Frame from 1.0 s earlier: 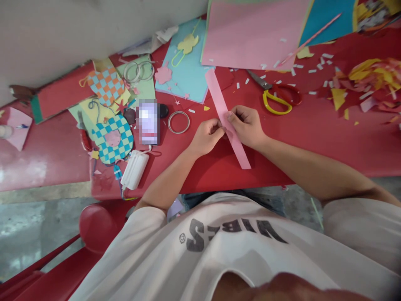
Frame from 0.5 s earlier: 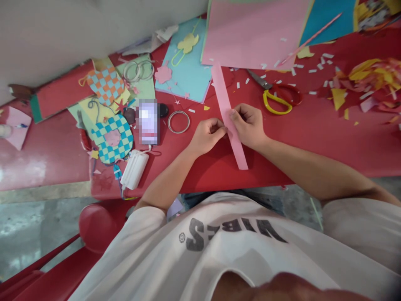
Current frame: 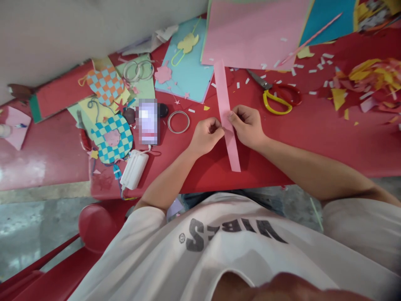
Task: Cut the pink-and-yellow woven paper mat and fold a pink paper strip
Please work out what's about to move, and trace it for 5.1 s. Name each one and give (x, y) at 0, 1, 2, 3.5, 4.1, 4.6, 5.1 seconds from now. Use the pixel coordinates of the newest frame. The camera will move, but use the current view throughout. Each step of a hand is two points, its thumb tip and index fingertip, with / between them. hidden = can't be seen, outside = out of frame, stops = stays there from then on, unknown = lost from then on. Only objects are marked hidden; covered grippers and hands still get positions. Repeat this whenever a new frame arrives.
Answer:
pink paper strip: (226, 114) (231, 106) (234, 101) (230, 79) (240, 73) (243, 73) (247, 73)
left hand: (222, 129)/(218, 133) (228, 130)/(224, 134) (229, 131)/(224, 135) (233, 131)/(220, 137) (235, 129)/(227, 137) (232, 128)/(225, 134) (231, 125)/(223, 129)
right hand: (228, 112)/(235, 124) (235, 107)/(241, 122) (238, 107)/(242, 120) (225, 124)/(237, 132) (231, 118)/(239, 131) (227, 122)/(232, 133) (225, 126)/(232, 134)

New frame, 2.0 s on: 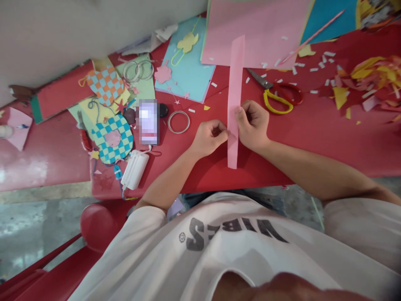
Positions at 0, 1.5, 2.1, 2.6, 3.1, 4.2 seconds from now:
pink paper strip: (234, 100) (230, 78) (240, 72) (244, 73) (247, 72) (268, 72)
left hand: (229, 131)/(225, 135) (234, 131)/(221, 136) (235, 129)/(228, 137) (232, 128)/(225, 134) (232, 125)/(223, 129) (225, 121)/(218, 130)
right hand: (239, 107)/(242, 120) (225, 124)/(237, 132) (231, 118)/(239, 131) (228, 122)/(233, 133) (225, 125)/(232, 134) (224, 126)/(229, 133)

